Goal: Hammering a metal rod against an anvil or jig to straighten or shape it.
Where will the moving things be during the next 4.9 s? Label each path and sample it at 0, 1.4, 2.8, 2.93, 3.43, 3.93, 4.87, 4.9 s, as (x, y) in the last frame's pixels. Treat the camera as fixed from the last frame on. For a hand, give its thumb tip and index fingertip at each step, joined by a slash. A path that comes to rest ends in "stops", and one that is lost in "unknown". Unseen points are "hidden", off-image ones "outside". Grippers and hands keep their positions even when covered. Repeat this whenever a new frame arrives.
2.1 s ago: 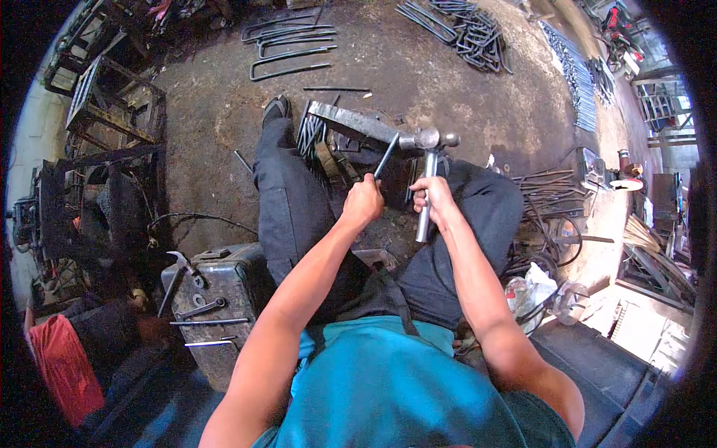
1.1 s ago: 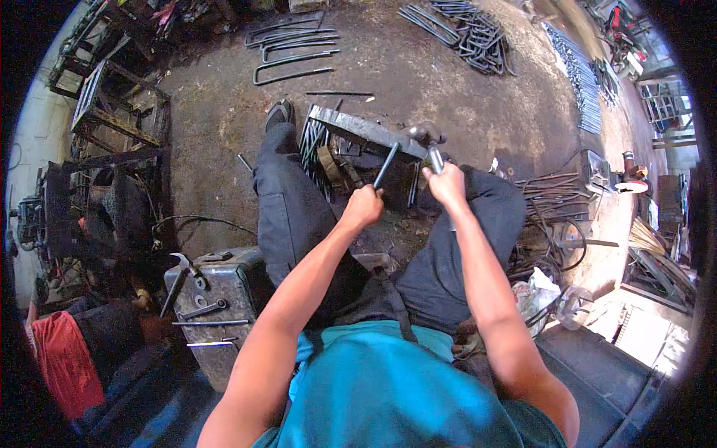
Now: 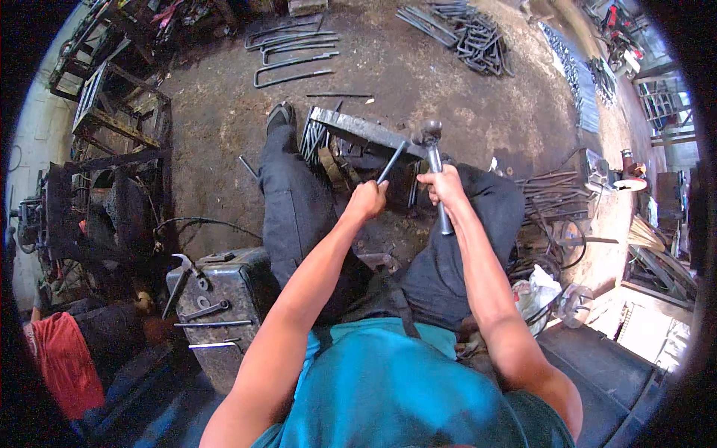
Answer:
ball-peen hammer with steel handle: (436, 164) (598, 78) (437, 175) (439, 171) (594, 88) (445, 171) (434, 158) (434, 158)
right hand: (420, 175)/(433, 179) (535, 85)/(547, 88) (423, 189)/(429, 189) (428, 188)/(436, 188) (540, 91)/(553, 88) (431, 190)/(438, 187) (432, 176)/(433, 175) (433, 175)/(434, 175)

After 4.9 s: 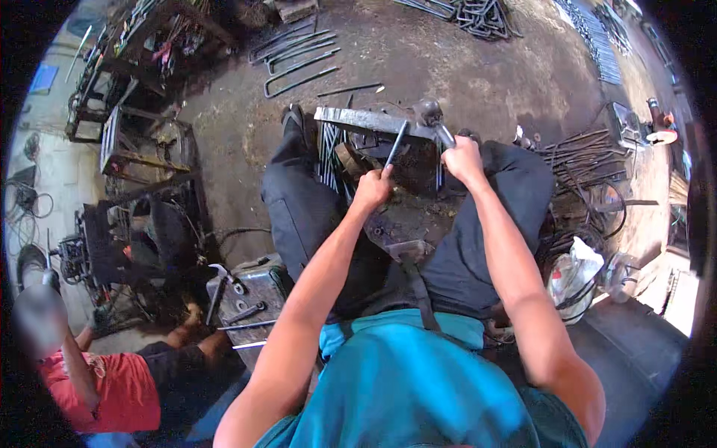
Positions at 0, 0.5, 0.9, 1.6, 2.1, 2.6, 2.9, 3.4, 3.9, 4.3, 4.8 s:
ball-peen hammer with steel handle: (445, 136) (443, 93) (428, 132) (444, 108) (436, 135) (479, 106) (435, 141) (435, 110) (424, 146) (432, 141) (434, 111)
straight steel rod: (393, 151) (393, 153) (396, 157) (406, 153) (408, 154) (411, 156) (411, 156) (411, 153) (414, 160) (409, 153) (409, 155)
left hand: (390, 166)/(385, 181) (393, 166)/(385, 180) (397, 171)/(390, 185) (410, 165)/(406, 179) (408, 168)/(407, 181) (414, 173)/(412, 185) (413, 169)/(413, 181) (410, 167)/(412, 180) stops
right hand: (447, 154)/(448, 153) (425, 122)/(429, 121) (433, 143)/(433, 145) (443, 117)/(440, 137) (429, 134)/(444, 144) (477, 114)/(460, 131) (430, 135)/(437, 152) (433, 106)/(436, 136) (414, 141)/(425, 148) (428, 131)/(429, 155) (427, 121)/(423, 135)

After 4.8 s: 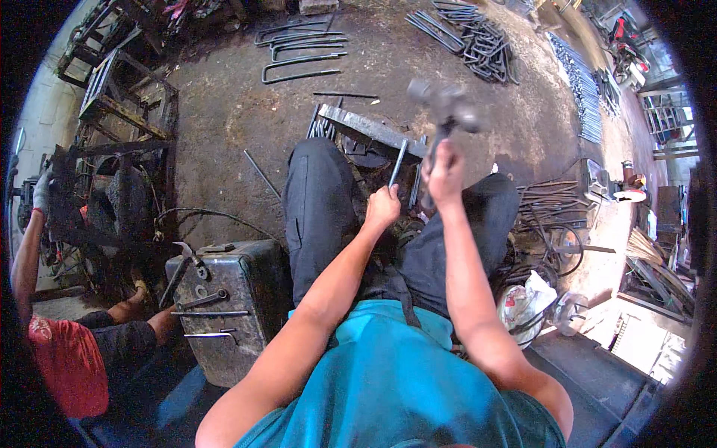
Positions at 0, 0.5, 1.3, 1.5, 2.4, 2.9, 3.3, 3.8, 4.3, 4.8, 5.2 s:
ball-peen hammer with steel handle: (441, 136) (422, 164) (423, 172) (425, 173) (424, 172) (458, 125) (427, 160) (434, 156) (447, 136) (426, 162) (510, 117)
left hand: (394, 185)/(389, 196) (393, 186)/(388, 192) (392, 189)/(385, 193) (392, 188)/(384, 192) (389, 188)/(379, 191) stops
right hand: (436, 143)/(425, 154) (418, 163)/(418, 179) (407, 179)/(418, 184) (410, 181)/(423, 185) (409, 183)/(419, 185) (435, 157)/(443, 146) (411, 177)/(419, 170) (418, 171)/(426, 170) (418, 158)/(428, 153) (413, 182)/(420, 179) (456, 134)/(469, 120)

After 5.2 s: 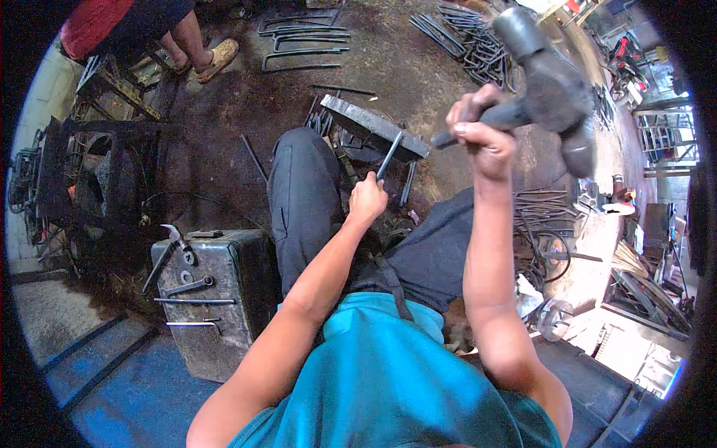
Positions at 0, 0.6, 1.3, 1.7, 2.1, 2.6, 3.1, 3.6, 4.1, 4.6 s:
ball-peen hammer with steel handle: (515, 114) (424, 166) (420, 158) (436, 161) (485, 111) (420, 168) (481, 107) (418, 168) (475, 118) (419, 168)
right hand: (462, 127)/(475, 114) (410, 182)/(418, 181) (415, 175)/(420, 172) (423, 177)/(428, 177) (442, 133)/(454, 122) (412, 185)/(415, 185) (440, 131)/(451, 120) (408, 181)/(414, 181) (446, 144)/(452, 139) (406, 184)/(411, 183)

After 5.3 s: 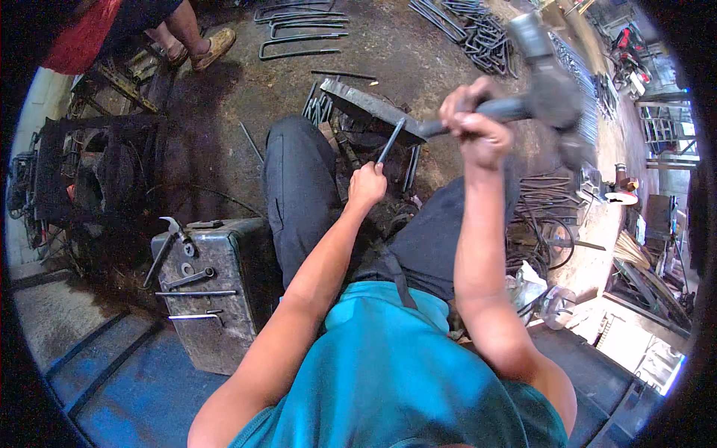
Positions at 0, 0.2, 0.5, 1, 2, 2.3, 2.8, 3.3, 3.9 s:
ball-peen hammer with steel handle: (513, 109) (422, 146) (429, 153) (504, 105) (550, 119) (449, 132) (434, 141) (464, 124) (447, 147)
left hand: (378, 164)/(375, 171) (378, 165)/(374, 170) (381, 162)/(375, 171) (386, 168)/(378, 175) (389, 177)/(382, 174) (389, 177)/(382, 175) (380, 165)/(372, 167) (377, 165)/(369, 162) (372, 167)/(364, 165)
right hand: (462, 121)/(469, 111) (409, 157)/(415, 156) (414, 167)/(421, 166) (456, 124)/(464, 113) (504, 145)/(509, 128) (430, 155)/(433, 145) (422, 160)/(430, 157) (429, 128)/(439, 134) (428, 164)/(438, 165)

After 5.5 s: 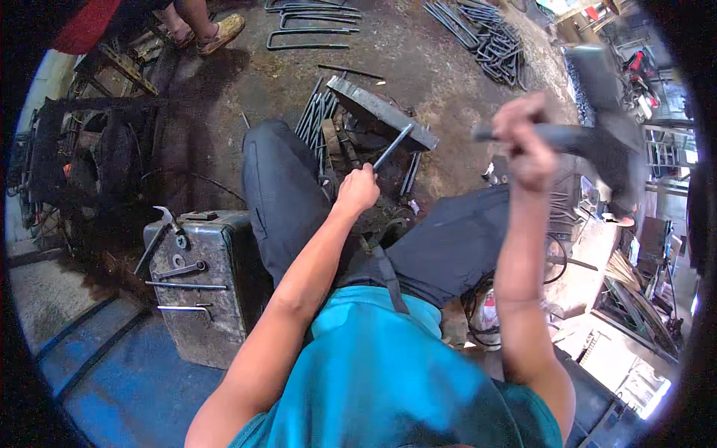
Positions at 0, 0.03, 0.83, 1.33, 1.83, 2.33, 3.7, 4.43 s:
ball-peen hammer with steel handle: (571, 139) (538, 134) (536, 128) (441, 155) (490, 155) (481, 132) (451, 154) (418, 157)
straight steel rod: (389, 151) (389, 151) (390, 152) (389, 152) (387, 152) (385, 147) (361, 150) (350, 165)
left hand: (374, 177)/(367, 175) (373, 176)/(366, 175) (376, 170)/(368, 173) (374, 171)/(367, 171) (377, 169)/(365, 174) (374, 168)/(365, 171) (361, 182)/(353, 183) (359, 166)/(359, 172)
right hand: (521, 114)/(525, 116) (488, 124)/(494, 127) (509, 137)/(512, 135) (435, 164)/(443, 171) (467, 166)/(478, 172) (453, 132)/(462, 135) (433, 170)/(437, 172) (405, 162)/(413, 171)

